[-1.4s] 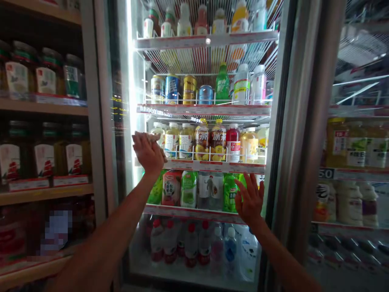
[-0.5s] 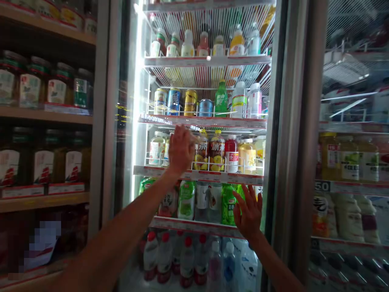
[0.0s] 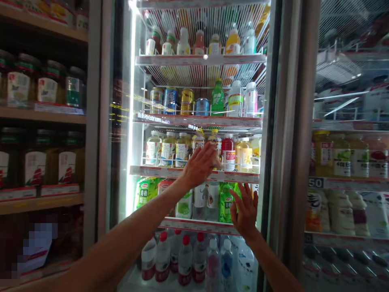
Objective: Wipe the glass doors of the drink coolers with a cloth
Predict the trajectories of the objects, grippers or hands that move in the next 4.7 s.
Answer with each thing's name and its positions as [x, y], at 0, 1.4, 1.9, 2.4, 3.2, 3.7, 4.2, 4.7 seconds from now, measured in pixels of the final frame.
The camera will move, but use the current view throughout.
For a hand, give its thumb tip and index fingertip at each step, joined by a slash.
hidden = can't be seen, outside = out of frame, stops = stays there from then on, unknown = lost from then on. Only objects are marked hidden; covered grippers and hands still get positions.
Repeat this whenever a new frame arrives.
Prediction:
small pale cloth: [215, 156] [229, 217] [219, 254] [210, 248] [176, 226] [143, 240] [112, 258] [161, 216]
left hand: [209, 162]/[214, 148] [181, 214]/[179, 196] [183, 248]/[187, 228] [179, 266]/[185, 244] [152, 260]/[151, 237] [125, 262]/[123, 239] [99, 263]/[95, 240] [126, 245]/[121, 224]
right hand: [234, 202]/[229, 191] [231, 235]/[224, 225] [227, 261]/[215, 255] [216, 268]/[206, 259] [180, 254]/[172, 240] [151, 261]/[138, 250] [121, 264]/[109, 259] [167, 241]/[156, 230]

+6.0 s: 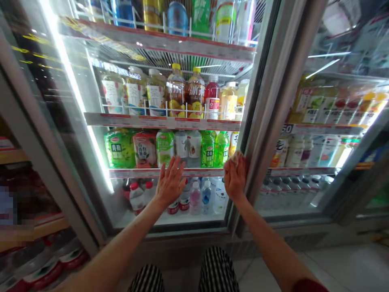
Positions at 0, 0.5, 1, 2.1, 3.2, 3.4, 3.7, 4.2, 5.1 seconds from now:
small pale cloth: [236, 159] [216, 176] [190, 166] [152, 151] [65, 145] [78, 119] [128, 103] [165, 126] [202, 65]
left hand: [183, 178]/[185, 163] [182, 181]/[184, 167] [167, 180]/[165, 164] [135, 172]/[126, 156] [55, 169]/[31, 150] [64, 154]/[39, 133] [97, 137]/[77, 115] [144, 126]/[138, 104] [209, 94]/[207, 62]
right hand: [227, 173]/[229, 163] [213, 183]/[210, 174] [193, 177]/[186, 168] [158, 169]/[146, 158] [82, 157]/[66, 151] [96, 141]/[78, 129] [137, 134]/[125, 118] [176, 140]/[164, 128] [198, 106]/[198, 83]

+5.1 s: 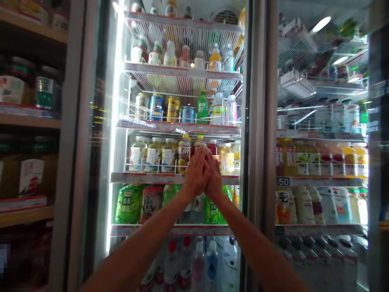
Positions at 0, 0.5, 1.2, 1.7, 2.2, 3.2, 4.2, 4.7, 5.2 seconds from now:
small pale cloth: [204, 148] [158, 140] [183, 162] [161, 160] [182, 150] [178, 144] [178, 130] [185, 132] [189, 147]
left hand: [209, 168]/[206, 149] [170, 147]/[165, 137] [179, 169]/[182, 156] [158, 170]/[160, 157] [176, 161]/[181, 150] [175, 153]/[180, 143] [184, 139]/[183, 126] [190, 141]/[187, 127] [170, 159]/[162, 142]
right hand: [201, 173]/[201, 158] [226, 165]/[230, 151] [215, 170]/[217, 155] [215, 170]/[216, 156] [216, 169]/[216, 156] [225, 164]/[227, 151] [230, 166]/[232, 152] [232, 171]/[236, 157] [187, 157]/[186, 146]

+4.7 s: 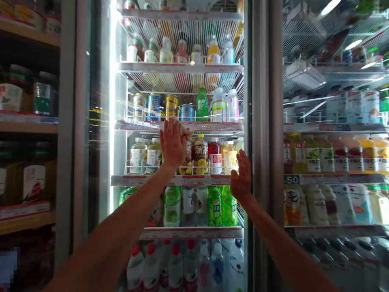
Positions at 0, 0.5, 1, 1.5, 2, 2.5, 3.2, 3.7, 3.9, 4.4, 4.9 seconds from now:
small pale cloth: [182, 131] [188, 147] [223, 184] [231, 197] [236, 190] [228, 174] [172, 196] [147, 175] [126, 186] [90, 217] [153, 208]
left hand: [188, 140]/[184, 125] [168, 161]/[159, 142] [171, 169]/[163, 152] [172, 198]/[165, 182] [171, 205]/[166, 189] [166, 216]/[163, 201] unknown
right hand: [234, 172]/[238, 156] [185, 158]/[184, 146] [220, 184]/[219, 170] [224, 210]/[221, 197] [230, 207]/[226, 194] [219, 196]/[217, 184] [173, 211]/[164, 203] [143, 196]/[137, 185] [127, 203]/[118, 194] [95, 231]/[86, 229] [157, 227]/[145, 221]

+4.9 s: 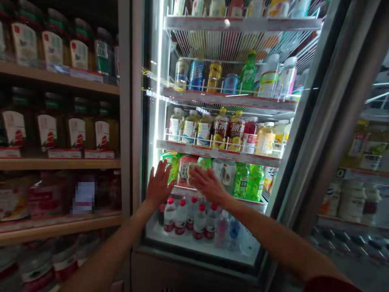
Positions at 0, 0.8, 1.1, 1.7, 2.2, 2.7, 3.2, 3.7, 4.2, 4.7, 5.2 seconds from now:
small pale cloth: [194, 170] [243, 184] [248, 212] [261, 180] [232, 176] [178, 185] [167, 188] [150, 191] [169, 193] [167, 183] [164, 181]
left hand: [173, 179]/[171, 164] [213, 199]/[217, 184] [217, 210]/[221, 196] [207, 211]/[210, 197] [235, 194]/[236, 182] [187, 193]/[186, 189] [178, 197]/[178, 193] [163, 199]/[162, 193] [177, 202]/[174, 192] [174, 194]/[171, 184] [174, 192]/[167, 183]
right hand: [198, 186]/[189, 179] [242, 199]/[236, 191] [251, 219]/[242, 211] [251, 199]/[250, 189] [238, 203]/[239, 192] [249, 198]/[254, 188] [248, 198]/[250, 187] stops

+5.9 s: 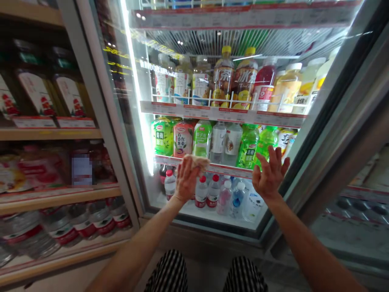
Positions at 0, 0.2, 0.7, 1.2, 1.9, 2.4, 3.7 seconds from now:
small pale cloth: [198, 164] [176, 156] [216, 157] [246, 183] [181, 165] [197, 162] hidden
left hand: [192, 174]/[197, 165] [179, 169]/[180, 158] [207, 176]/[205, 161] [171, 172]/[164, 158] [151, 176]/[144, 162] [190, 176]/[190, 159] unknown
right hand: [256, 166]/[256, 154] [257, 168]/[256, 155] [211, 178]/[207, 164] [240, 194]/[234, 185] [188, 182]/[175, 176] [199, 181]/[191, 173] unknown

